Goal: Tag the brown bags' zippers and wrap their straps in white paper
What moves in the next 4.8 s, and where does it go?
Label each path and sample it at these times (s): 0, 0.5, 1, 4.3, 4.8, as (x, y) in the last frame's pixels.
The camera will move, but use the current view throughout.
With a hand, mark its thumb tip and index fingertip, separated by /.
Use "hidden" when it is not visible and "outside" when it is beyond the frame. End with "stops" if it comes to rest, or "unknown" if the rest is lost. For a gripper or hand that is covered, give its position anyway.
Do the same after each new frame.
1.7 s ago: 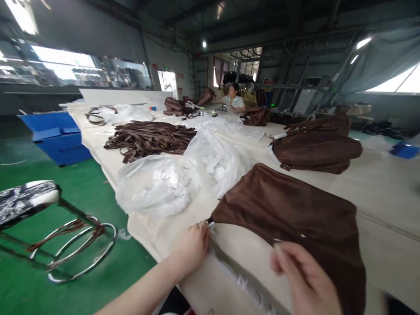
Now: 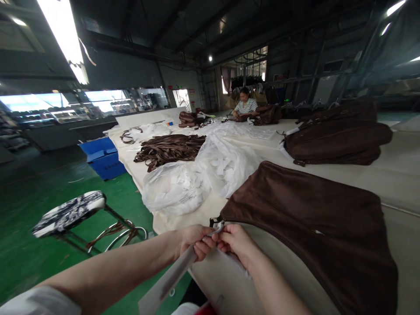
brown leather shoulder bag: (312, 217) (312, 217) (312, 217) (314, 207) (310, 210)
white paper strip: (190, 255) (216, 226) (213, 228) (209, 227) (214, 229)
left hand: (220, 236)/(212, 240) (218, 227)/(213, 240) (213, 239)/(209, 248) (236, 208)/(238, 203) (223, 174)/(222, 176)
right hand: (214, 235)/(215, 237) (221, 237)/(223, 241) (219, 226)/(216, 244) unknown

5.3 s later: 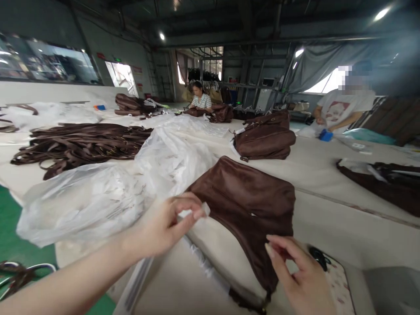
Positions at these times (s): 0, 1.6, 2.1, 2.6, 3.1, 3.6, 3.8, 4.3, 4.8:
brown leather shoulder bag: (249, 201) (254, 190) (249, 204) (234, 211) (233, 206) (230, 208) (233, 210) (226, 213) (230, 217)
white paper strip: hidden hidden hidden (150, 265) (160, 294) (174, 277) (174, 276) (152, 298) outside
left hand: (199, 207)/(202, 216) (245, 197)/(250, 197) (215, 159)/(206, 171) (150, 278)/(141, 267) (204, 240)/(200, 257) (208, 228)/(209, 234) (210, 227)/(209, 234) (200, 265)/(191, 265) (201, 295)/(188, 296)

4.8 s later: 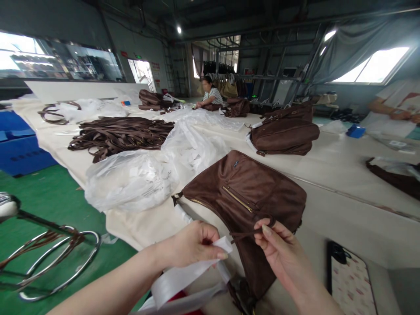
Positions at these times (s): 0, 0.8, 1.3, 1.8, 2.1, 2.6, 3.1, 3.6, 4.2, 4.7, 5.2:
white paper strip: (187, 273) (197, 267) (177, 247) (164, 247) (169, 246) (204, 239) (217, 249) (214, 253) (221, 241) (221, 240) (246, 215)
left hand: (228, 258)/(215, 259) (237, 239)/(217, 247) (227, 225)/(203, 226) (219, 237)/(196, 237) (223, 232)/(202, 233) (243, 223)/(227, 225) (240, 215)/(230, 223) (239, 218)/(231, 227) (247, 208)/(241, 219) (246, 211)/(243, 220) (244, 219)/(242, 221)
right hand: (264, 229)/(262, 223) (249, 233)/(245, 229) (241, 207)/(235, 214) (248, 228)/(235, 207) (245, 228)/(232, 225) (258, 220)/(245, 207) (264, 208)/(258, 204) (255, 212)/(250, 210) (254, 212)/(253, 221) (249, 219)/(243, 223) (246, 216)/(243, 224)

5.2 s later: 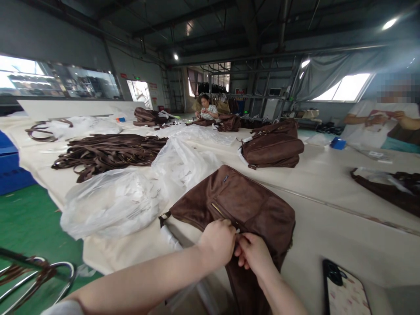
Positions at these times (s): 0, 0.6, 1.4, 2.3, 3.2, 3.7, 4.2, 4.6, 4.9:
brown leather shoulder bag: (244, 208) (244, 209) (230, 209) (230, 208) (238, 211) stops
white paper strip: (237, 234) (233, 234) (233, 231) (233, 229) (232, 233) (232, 234) (232, 236) (209, 258) (233, 234)
piece of clear tape: hidden hidden hidden outside (289, 287) (231, 238) hidden hidden hidden
left hand: (235, 239)/(233, 242) (225, 244)/(230, 241) (230, 236)/(227, 244) (231, 237)/(228, 242) (228, 236)/(229, 248) (228, 242)/(227, 249) (231, 232)/(227, 248) (233, 240)/(225, 250) (232, 232)/(232, 252)
right hand: (237, 235)/(234, 244) (237, 234)/(233, 240) (345, 290)/(333, 279) outside unknown

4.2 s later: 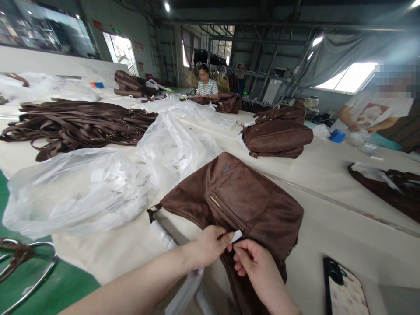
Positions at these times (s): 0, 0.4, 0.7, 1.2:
white paper strip: (235, 236) (209, 263) (237, 235) (240, 239)
left hand: (235, 234)/(229, 251) (239, 244)/(230, 257) (237, 234)/(236, 256) (228, 257)/(236, 239)
right hand: (235, 248)/(231, 252) (230, 239)/(228, 249) (235, 241)/(234, 253) (243, 238)/(241, 258)

